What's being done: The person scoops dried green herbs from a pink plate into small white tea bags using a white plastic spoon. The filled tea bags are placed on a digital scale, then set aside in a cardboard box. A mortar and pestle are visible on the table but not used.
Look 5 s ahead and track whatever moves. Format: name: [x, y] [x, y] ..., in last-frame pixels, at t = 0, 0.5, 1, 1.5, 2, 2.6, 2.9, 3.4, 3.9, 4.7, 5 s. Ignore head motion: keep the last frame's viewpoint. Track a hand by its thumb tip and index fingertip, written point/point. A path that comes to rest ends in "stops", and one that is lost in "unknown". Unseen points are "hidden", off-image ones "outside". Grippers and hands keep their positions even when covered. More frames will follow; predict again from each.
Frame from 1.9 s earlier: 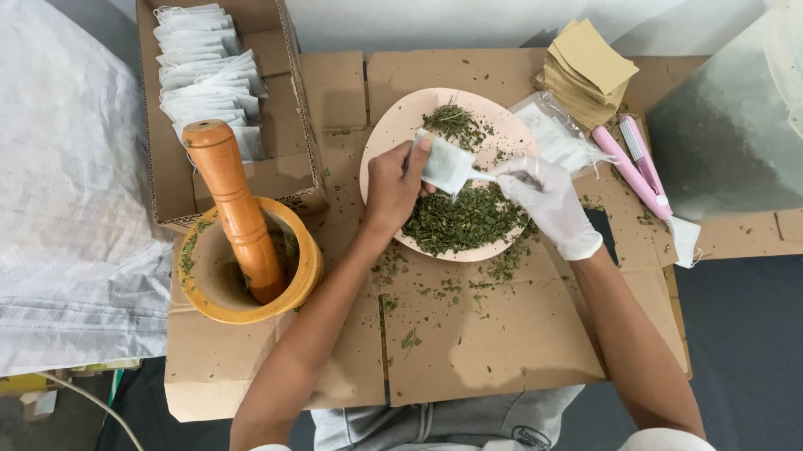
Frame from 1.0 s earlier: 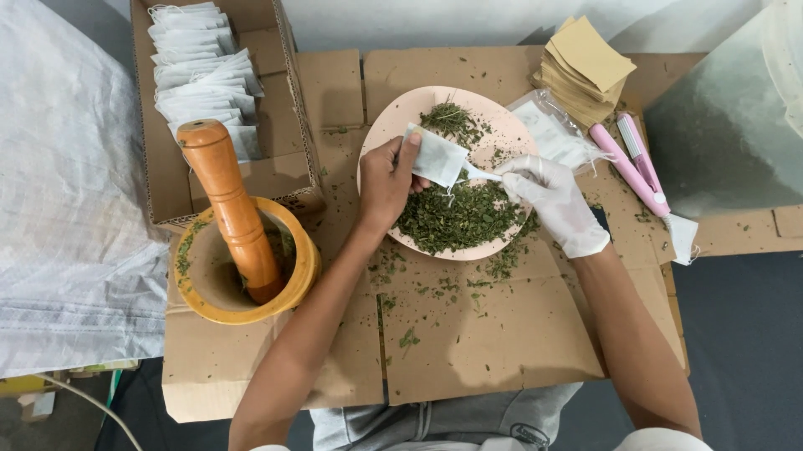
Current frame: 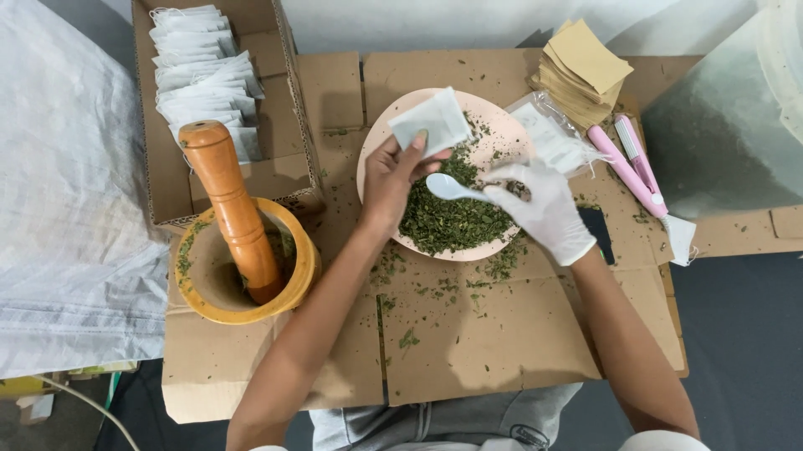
white plastic spoon: [467, 193] [473, 197] [488, 200] [498, 202] [501, 203] [493, 201] [477, 197] stops
white tea bag: [430, 123] [476, 154] [466, 178] [466, 187] [475, 175] [486, 174] [548, 175] [599, 213] [598, 212] stops
left hand: [420, 139]/[429, 130] [449, 159]/[455, 125] [469, 177]/[475, 170] [471, 176]/[475, 179] [473, 178]/[483, 162] [487, 196]/[487, 167] [471, 174]/[477, 156] [471, 168]/[485, 169] [466, 164]/[480, 170] stops
right hand: [483, 184]/[482, 175] [490, 147]/[492, 137] [482, 179]/[495, 176] [486, 173]/[488, 171] [497, 162]/[497, 162] [505, 160]/[509, 154] [578, 171]/[583, 167] [618, 218]/[625, 217] [661, 215]/[671, 209] [657, 215]/[661, 213] [610, 206]/[618, 206]

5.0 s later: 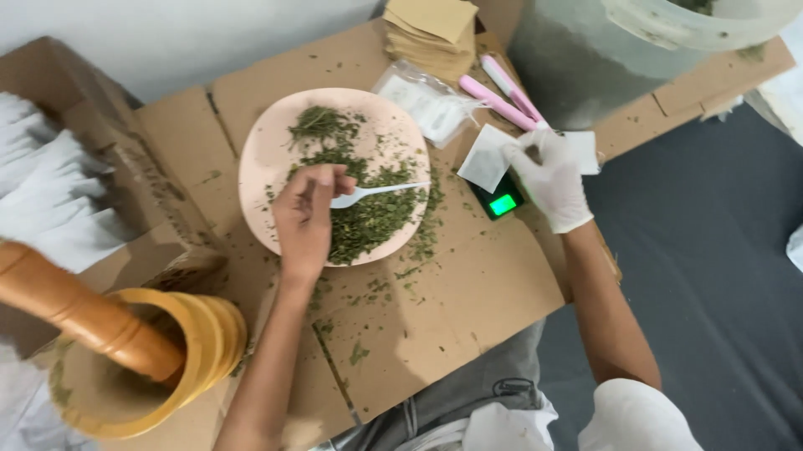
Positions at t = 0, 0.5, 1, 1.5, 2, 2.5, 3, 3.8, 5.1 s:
white plastic spoon: [373, 190] [337, 201] [379, 190] [382, 189] stops
white tea bag: [488, 158] [348, 192] [292, 87] [47, 248] [53, 247] [46, 252] [65, 247] [71, 244] [71, 244]
yellow wooden mortar: [138, 363] [138, 363] [138, 363] [138, 363] [138, 363] [138, 363] [138, 363] [138, 363] [135, 402]
wooden pestle: [85, 313] [85, 313] [85, 313] [85, 313] [85, 313] [85, 313] [85, 313] [85, 313] [102, 365]
left hand: [325, 169]/[345, 167] [338, 190]/[342, 194] [353, 188]/[313, 169] [388, 208]/[386, 194] [362, 204]/[355, 199] outside [36, 273]/[24, 251] [75, 256]/[43, 224] [57, 253]/[45, 223]
right hand: [504, 151]/[511, 148] [362, 190]/[368, 170] [302, 95]/[312, 91] [59, 246]/[65, 226] [77, 258]/[60, 219] [77, 258]/[72, 217] [88, 258]/[70, 213] [89, 302]/[122, 292] [117, 333]/[161, 317]

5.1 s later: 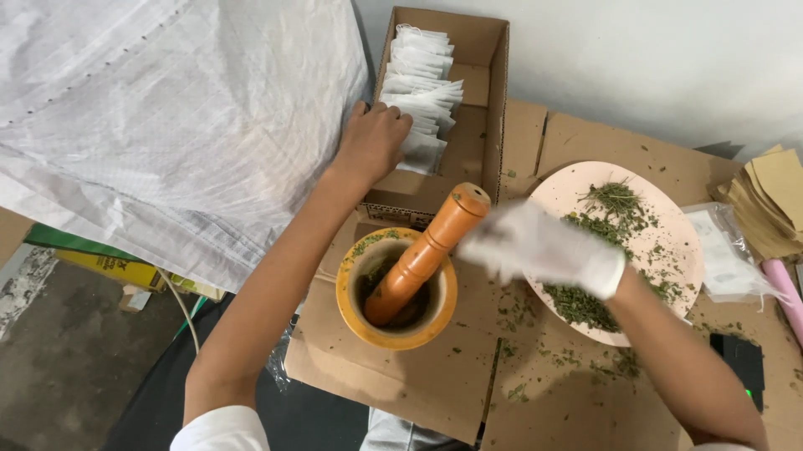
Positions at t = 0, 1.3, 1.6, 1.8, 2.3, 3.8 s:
clear plastic packet of empty tea bags: [724, 253] [724, 253] [724, 253] [722, 255] [717, 260] [701, 258]
left hand: [391, 146]/[404, 124] [407, 133]/[414, 87] unknown
right hand: [467, 247]/[470, 253] [448, 154]/[473, 118] [607, 183]/[638, 136] [685, 260]/[717, 216] outside [727, 292]/[743, 292]

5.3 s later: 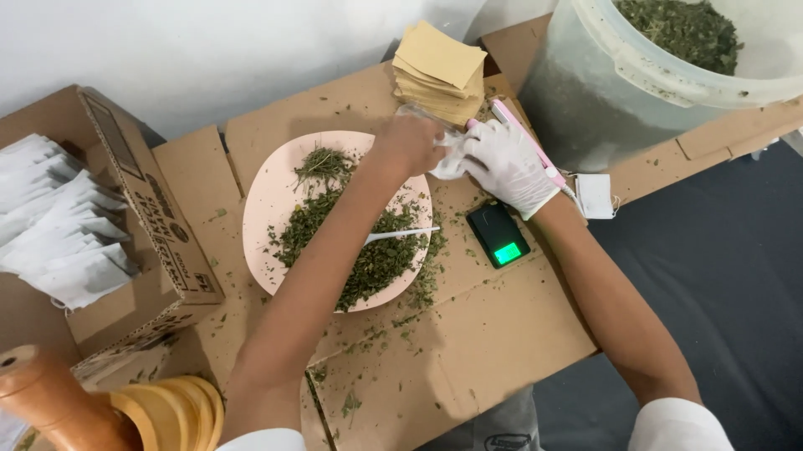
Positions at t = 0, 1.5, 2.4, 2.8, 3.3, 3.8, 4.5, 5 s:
white plastic spoon: [393, 234] [393, 234] [373, 219] [377, 206] [362, 222] [351, 228] [290, 253] [290, 253]
white tea bag: [449, 150] [414, 183] [304, 242] [283, 262] [282, 246] [305, 252] [354, 255] [341, 268]
clear plastic packet of empty tea bags: [442, 144] [422, 148] stops
left hand: [443, 150]/[442, 139] [414, 182]/[412, 187] [306, 247]/[294, 252] [320, 258]/[275, 256] [289, 240]/[282, 244] [310, 246]/[303, 252] [350, 262]/[352, 263] [333, 251]/[339, 238]
right hand: [458, 166]/[466, 158] [439, 187]/[442, 162] [411, 218]/[409, 213] [407, 203]/[407, 196] [395, 191]/[393, 200] [392, 210]/[383, 203] [350, 269]/[352, 256] [351, 261]/[348, 253]

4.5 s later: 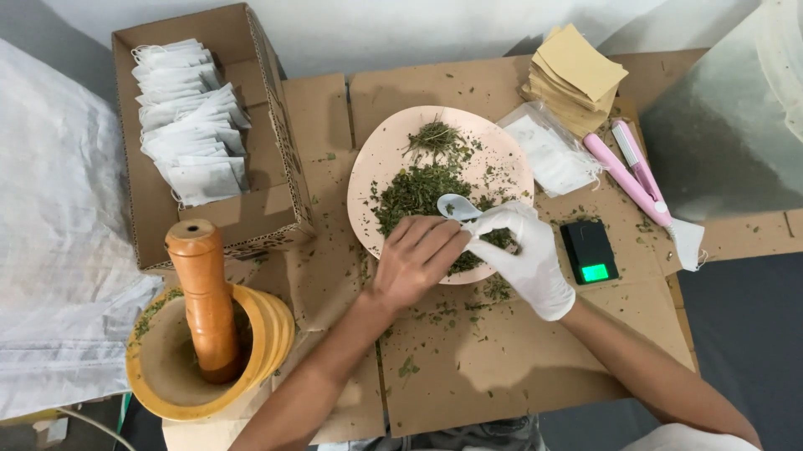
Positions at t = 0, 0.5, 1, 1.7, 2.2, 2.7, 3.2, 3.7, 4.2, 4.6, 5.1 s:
white tea bag: [469, 231] [452, 239] [460, 232] [465, 228] [455, 238] [458, 241] [454, 216] [436, 196] [436, 204] [431, 227] [446, 215]
left hand: [462, 237]/[463, 237] [446, 221]/[455, 211] [449, 230]/[460, 221] [472, 238]/[469, 205] [470, 251]/[468, 214] [460, 229]/[466, 220] [455, 231]/[456, 212] [447, 205]/[447, 195] [460, 224]/[462, 217] [440, 208]/[448, 214] [451, 245]/[447, 192]
right hand: [464, 242]/[470, 230] [468, 235]/[468, 226] [462, 244]/[467, 234] [469, 232]/[466, 224] [470, 236]/[469, 230] [459, 250]/[456, 242] [475, 230]/[466, 221] [445, 211]/[439, 212] [455, 196]/[442, 221] [440, 229]/[425, 223] [465, 205]/[436, 176]

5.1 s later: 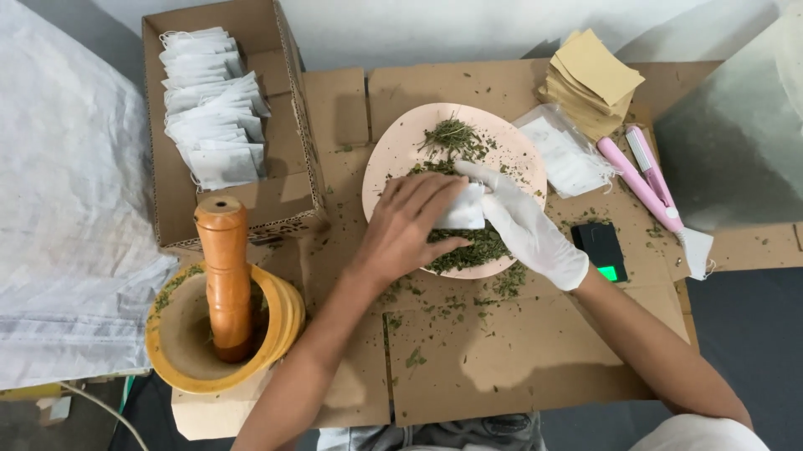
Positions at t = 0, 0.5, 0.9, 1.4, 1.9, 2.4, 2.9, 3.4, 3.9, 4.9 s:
white plastic spoon: [474, 199] [474, 199] [474, 199] [485, 211] [550, 194] [491, 214] [506, 186] [495, 192] [510, 186] [525, 180]
white tea bag: [463, 208] [459, 221] [445, 216] [421, 186] [423, 190] [421, 187] [423, 187] [421, 188] [422, 187] [444, 207]
left hand: [465, 239]/[464, 185] [472, 240]/[466, 204] [464, 226]/[456, 198] [445, 204]/[426, 158] [445, 202]/[426, 164] [438, 203]/[423, 163] [440, 203]/[425, 162] [440, 205]/[423, 164] [440, 205]/[423, 162] [461, 226]/[450, 180]
right hand: [483, 198]/[455, 169] [477, 213]/[450, 177] [499, 192]/[471, 204] [497, 218]/[511, 212] [558, 188]/[551, 187] [497, 215]/[485, 203] [520, 172]/[519, 159] [509, 181]/[500, 180] [519, 172]/[514, 169] [562, 160]/[540, 170]

